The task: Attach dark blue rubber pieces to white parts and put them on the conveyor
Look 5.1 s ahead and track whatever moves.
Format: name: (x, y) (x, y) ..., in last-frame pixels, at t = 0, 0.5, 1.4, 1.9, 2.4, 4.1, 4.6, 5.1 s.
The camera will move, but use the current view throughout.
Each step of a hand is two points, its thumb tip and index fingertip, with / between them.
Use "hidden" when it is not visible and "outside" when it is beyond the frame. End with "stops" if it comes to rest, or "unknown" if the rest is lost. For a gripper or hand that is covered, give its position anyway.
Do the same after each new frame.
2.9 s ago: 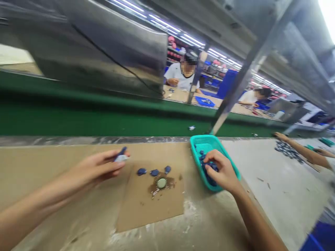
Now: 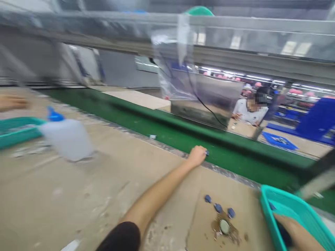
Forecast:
white and blue part: (206, 153) (326, 200) stops
white and blue part: (153, 137) (166, 142) (202, 158) (211, 173) (224, 207) hidden outside (208, 158)
dark blue rubber piece: hidden hidden (231, 211) (227, 221) (238, 208) hidden outside (210, 159)
left hand: (206, 153)/(207, 148) (162, 138)/(161, 135) (203, 164)/(204, 153) (212, 179)/(210, 173) (227, 218)/(230, 204) unknown

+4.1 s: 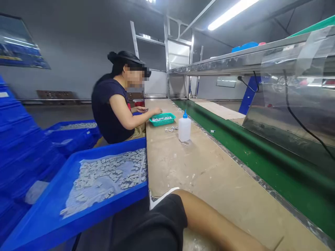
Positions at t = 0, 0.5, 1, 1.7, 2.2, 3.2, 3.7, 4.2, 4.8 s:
white and blue part: (212, 131) (212, 131) (212, 131) (212, 131) (227, 142) outside outside outside outside
dark blue rubber piece: hidden hidden (314, 208) outside stops

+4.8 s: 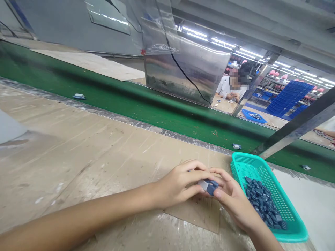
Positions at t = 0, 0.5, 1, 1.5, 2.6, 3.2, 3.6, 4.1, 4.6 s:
teal plastic basket: (267, 197) (267, 197) (267, 197) (267, 197) hidden (245, 166) (255, 195) (253, 183) (253, 183)
white and blue part: (204, 185) (212, 202) (210, 157) (173, 123) (191, 128) stops
white and blue part: (79, 96) (79, 96) (79, 96) (79, 96) (79, 96) (79, 96) (79, 96) (79, 96) (133, 119)
dark blue rubber piece: (211, 188) (218, 204) (213, 158) (180, 122) (195, 128) stops
left hand: (204, 187)/(218, 182) (205, 201)/(221, 194) (196, 158)/(205, 152) (169, 126)/(170, 121) (141, 119)/(141, 113) (143, 119)/(138, 114) (141, 119)/(137, 114) (119, 113)/(111, 104) (154, 122)/(159, 118)
right hand: (214, 191)/(209, 172) (225, 209)/(218, 186) (238, 172)/(236, 155) (237, 191)/(238, 184) unknown

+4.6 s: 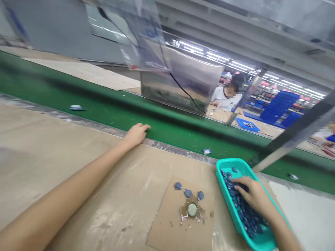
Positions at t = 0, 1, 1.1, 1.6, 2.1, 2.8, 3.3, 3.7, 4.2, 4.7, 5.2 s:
white and blue part: (146, 141) (184, 163) (186, 168) (196, 195) (196, 200) (205, 194) (181, 140) stops
white and blue part: (76, 107) (76, 107) (76, 107) (76, 107) (76, 107) (76, 107) (76, 107) (139, 129) (167, 128) (209, 182) (213, 198)
dark blue rubber piece: hidden (188, 211) (188, 212) (210, 194) (206, 202) (212, 197) (184, 140) stops
dark blue rubber piece: hidden hidden hidden hidden hidden hidden hidden (236, 172) (194, 209) (234, 186) (223, 194)
left hand: (147, 134)/(152, 130) (191, 168)/(193, 157) (191, 174)/(194, 161) (196, 200)/(204, 189) (197, 204)/(206, 194) (201, 192)/(212, 186) (157, 132)/(159, 122) (141, 133)/(142, 130) (168, 125)/(171, 126) (214, 190)/(218, 176) (216, 203)/(219, 191)
right hand: (236, 185)/(230, 182) (200, 212)/(194, 226) (200, 213)/(194, 228) (218, 194)/(232, 199) (212, 200)/(224, 199) (219, 190)/(217, 186) (240, 176)/(231, 174) (234, 173)/(230, 173) (202, 210)/(193, 217) (235, 192)/(247, 195) (229, 199)/(240, 202)

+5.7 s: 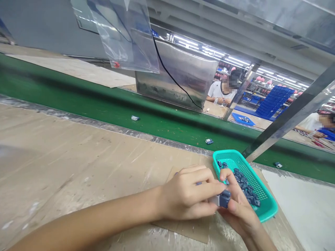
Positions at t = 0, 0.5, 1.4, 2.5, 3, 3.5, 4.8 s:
white and blue part: (216, 199) (171, 137) (178, 132) stops
white and blue part: (135, 118) (135, 118) (162, 126) (198, 162) (212, 178) (218, 193) (169, 137)
dark blue rubber piece: (225, 199) (174, 137) (181, 134) stops
dark blue rubber piece: hidden hidden (202, 192) (218, 173) (217, 174) (222, 191) (171, 138)
left hand: (216, 198)/(223, 194) (173, 137)/(176, 131) (161, 129)/(165, 126) (204, 166)/(208, 157) (209, 183)/(216, 173) (214, 190)/(225, 185) (160, 138)/(166, 131)
right hand: (230, 202)/(218, 182) (235, 181)/(229, 173) (204, 195)/(198, 192) (222, 175)/(231, 181) (222, 177)/(237, 181) (227, 190)/(217, 170) (229, 176)/(224, 170)

